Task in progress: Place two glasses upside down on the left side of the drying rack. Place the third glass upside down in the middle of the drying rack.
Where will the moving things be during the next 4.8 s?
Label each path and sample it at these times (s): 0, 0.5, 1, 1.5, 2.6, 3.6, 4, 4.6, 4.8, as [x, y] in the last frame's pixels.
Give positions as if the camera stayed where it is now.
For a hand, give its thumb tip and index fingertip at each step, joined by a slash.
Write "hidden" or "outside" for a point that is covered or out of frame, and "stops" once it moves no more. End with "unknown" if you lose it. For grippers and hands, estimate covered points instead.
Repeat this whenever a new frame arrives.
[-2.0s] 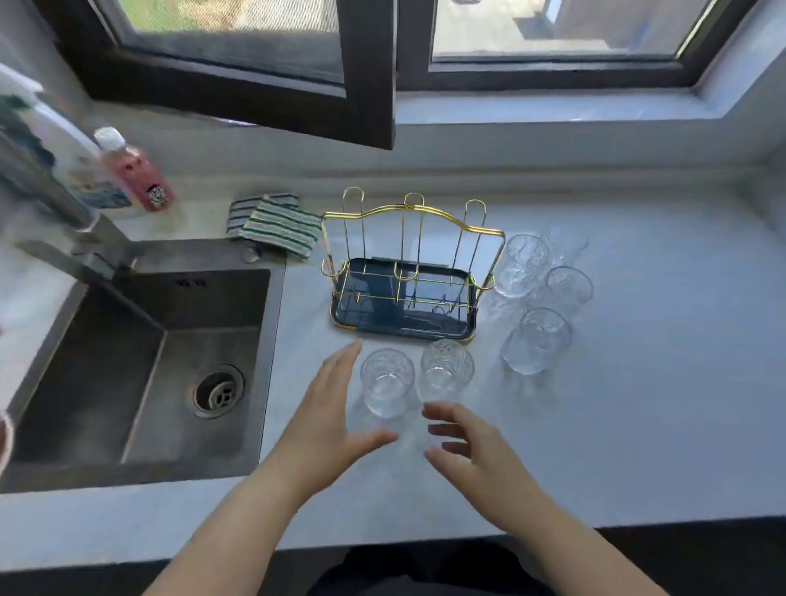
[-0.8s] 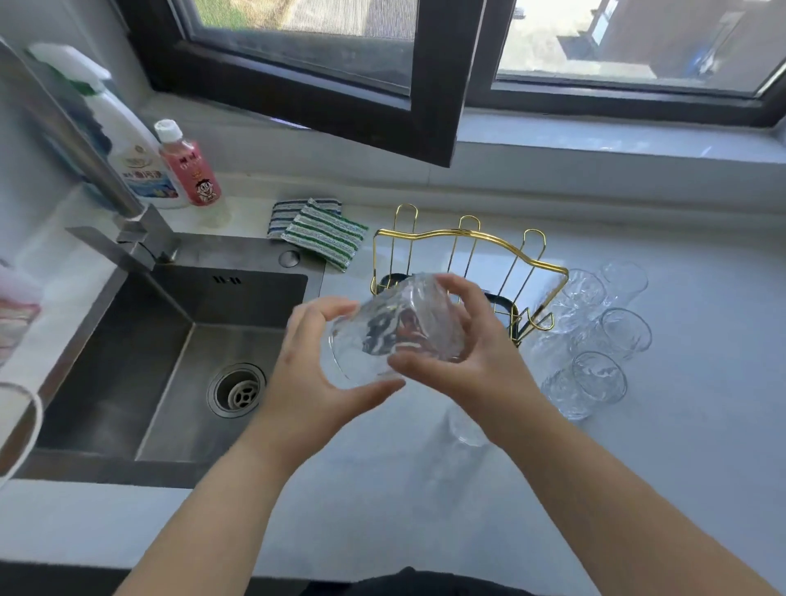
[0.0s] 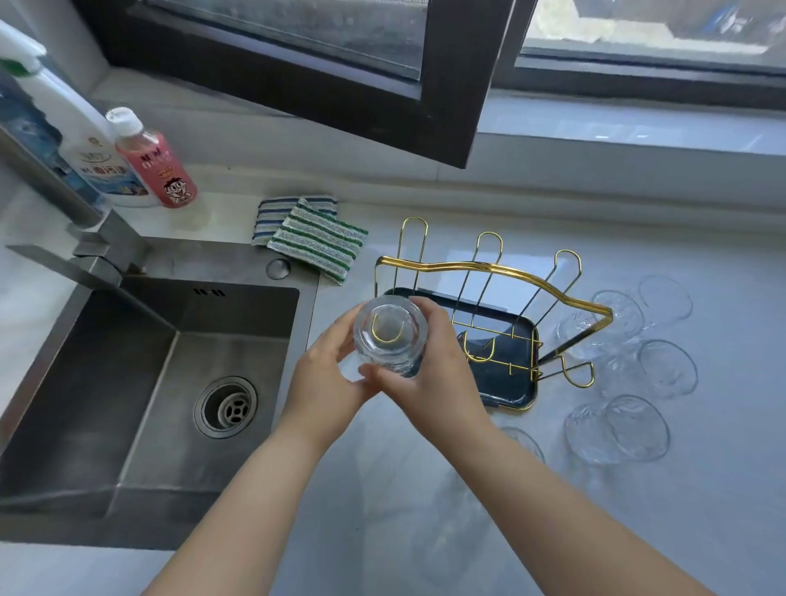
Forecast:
clear patterned drinking glass: [521, 447] [521, 447] [521, 447] [509, 466] [477, 343] [470, 348] [458, 349] stops
left hand: [393, 371]/[382, 308] [403, 387]/[349, 305] [491, 509]/[462, 406] [530, 509]/[519, 419] [472, 385]/[459, 301] [456, 380]/[458, 298] [500, 437]/[470, 359] [647, 482]/[602, 388] [659, 472]/[638, 393]
right hand: [359, 371]/[403, 296] [368, 390]/[423, 301] [500, 527]/[544, 437] [485, 500]/[508, 439] [444, 386]/[491, 301] [436, 381]/[486, 313] [520, 441]/[562, 372] [603, 469]/[642, 414] [607, 462]/[620, 403]

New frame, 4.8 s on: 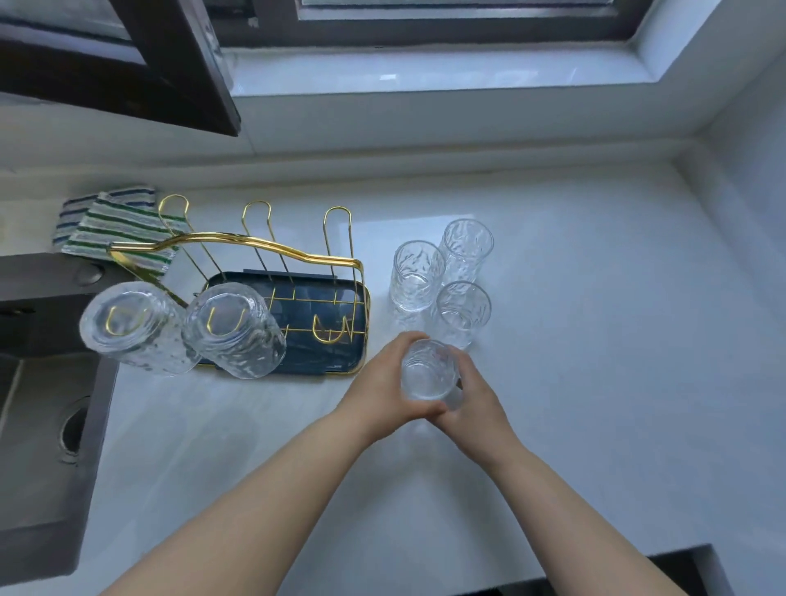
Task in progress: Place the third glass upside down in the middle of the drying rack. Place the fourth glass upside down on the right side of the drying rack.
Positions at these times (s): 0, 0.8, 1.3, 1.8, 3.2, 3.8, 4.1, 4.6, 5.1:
clear patterned drinking glass: [429, 371] [340, 333] [326, 323] [322, 330] stops
clear patterned drinking glass: [459, 313] [459, 313] [459, 313] [459, 313] [460, 314] [470, 314] [468, 265] [347, 186] [340, 217]
left hand: [448, 407]/[433, 336] [354, 406]/[295, 279] [304, 357]/[297, 271] [309, 348]/[295, 273] [480, 341]/[440, 286] [503, 342]/[464, 283] [475, 320]/[419, 238] [340, 232]/[334, 139] [329, 255]/[316, 204]
right hand: [414, 408]/[430, 349] [330, 406]/[366, 253] [304, 376]/[318, 273] [291, 377]/[323, 286] [455, 350]/[484, 297] [469, 356]/[484, 289] [501, 300]/[453, 243] [336, 238]/[343, 145] [328, 261]/[332, 186]

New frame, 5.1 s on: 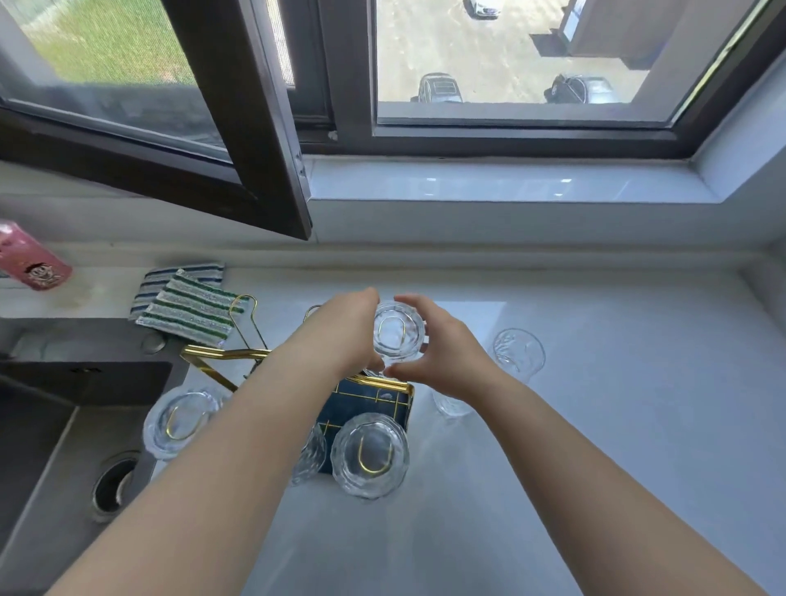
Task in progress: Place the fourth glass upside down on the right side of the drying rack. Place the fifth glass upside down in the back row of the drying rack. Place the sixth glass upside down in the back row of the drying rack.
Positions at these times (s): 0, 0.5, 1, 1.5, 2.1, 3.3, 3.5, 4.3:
clear patterned drinking glass: [452, 401] [452, 401] [452, 401] [486, 396] [406, 347] [315, 322] [321, 337] [321, 337]
left hand: [383, 366]/[376, 314] [461, 358]/[446, 275] [505, 417]/[434, 372] [513, 417]/[467, 370] [417, 406]/[377, 328] [310, 354]/[304, 298] [315, 348]/[302, 284] [535, 391]/[474, 336]
right hand: [381, 374]/[392, 298] [454, 392]/[468, 328] [505, 450]/[522, 399] [516, 425]/[523, 393] [412, 396]/[440, 282] [320, 360]/[309, 291] [319, 360]/[310, 278] [516, 403]/[541, 350]

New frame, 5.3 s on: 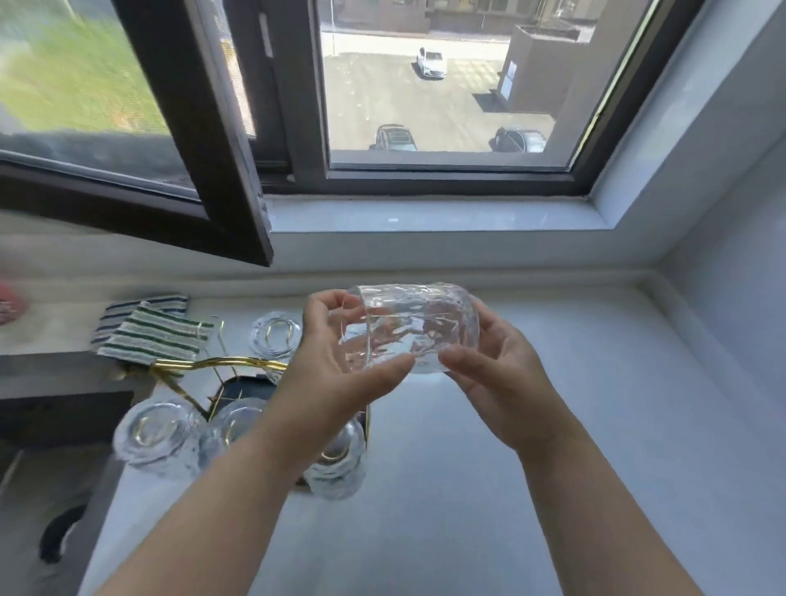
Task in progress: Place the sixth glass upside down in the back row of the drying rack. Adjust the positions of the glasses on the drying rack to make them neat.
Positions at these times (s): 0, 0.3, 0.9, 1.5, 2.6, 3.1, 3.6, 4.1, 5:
clear patterned drinking glass: [160, 439] [160, 439] [160, 439] [160, 439] [160, 439] [138, 436] stops
clear patterned drinking glass: [236, 426] [236, 426] [236, 426] [236, 426] [236, 426] [236, 426] [236, 426] [243, 438] [244, 440]
clear patterned drinking glass: [409, 328] [175, 302] [168, 309] [187, 332] stops
left hand: [418, 371]/[373, 301] [192, 352]/[149, 228] [176, 344]/[163, 284] [182, 358]/[181, 312] [130, 500]/[119, 400] [143, 480]/[132, 408] [121, 490]/[90, 376] [212, 477]/[228, 375] [219, 473]/[233, 365]
right hand: [434, 355]/[421, 295] [189, 355]/[208, 241] [168, 344]/[151, 269] [192, 366]/[170, 302] [96, 476]/[125, 376] [92, 479]/[142, 382] [130, 485]/[158, 385] [195, 484]/[226, 377] [221, 501]/[245, 392]

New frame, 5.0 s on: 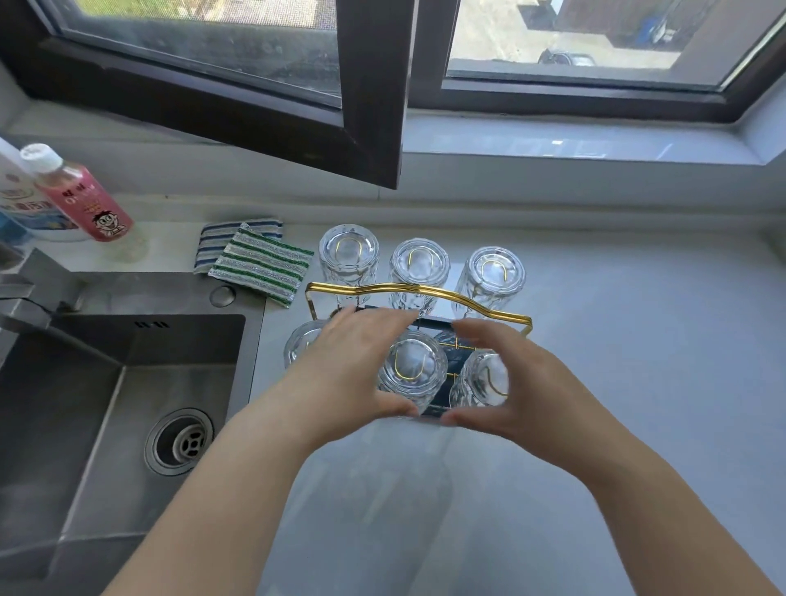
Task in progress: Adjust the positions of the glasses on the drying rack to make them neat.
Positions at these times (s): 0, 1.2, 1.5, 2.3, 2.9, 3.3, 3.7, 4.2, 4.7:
clear patterned drinking glass: [481, 381] [498, 382] stops
clear patterned drinking glass: [490, 280] [490, 280] [490, 280] [491, 276] [480, 296] stops
left hand: [432, 398]/[434, 292] [512, 416]/[515, 319] [562, 360]/[557, 303] [493, 298]/[489, 242] [434, 291]/[435, 218] [425, 291]/[426, 232] [425, 289]/[424, 232] [353, 284]/[332, 207] [346, 279]/[340, 226]
right hand: [438, 424]/[445, 321] [485, 424]/[515, 340] [566, 396]/[575, 326] [492, 312]/[508, 239] [470, 277]/[470, 217] [422, 296]/[418, 239] [418, 295]/[418, 238] [381, 274]/[378, 206] [355, 275]/[350, 223]

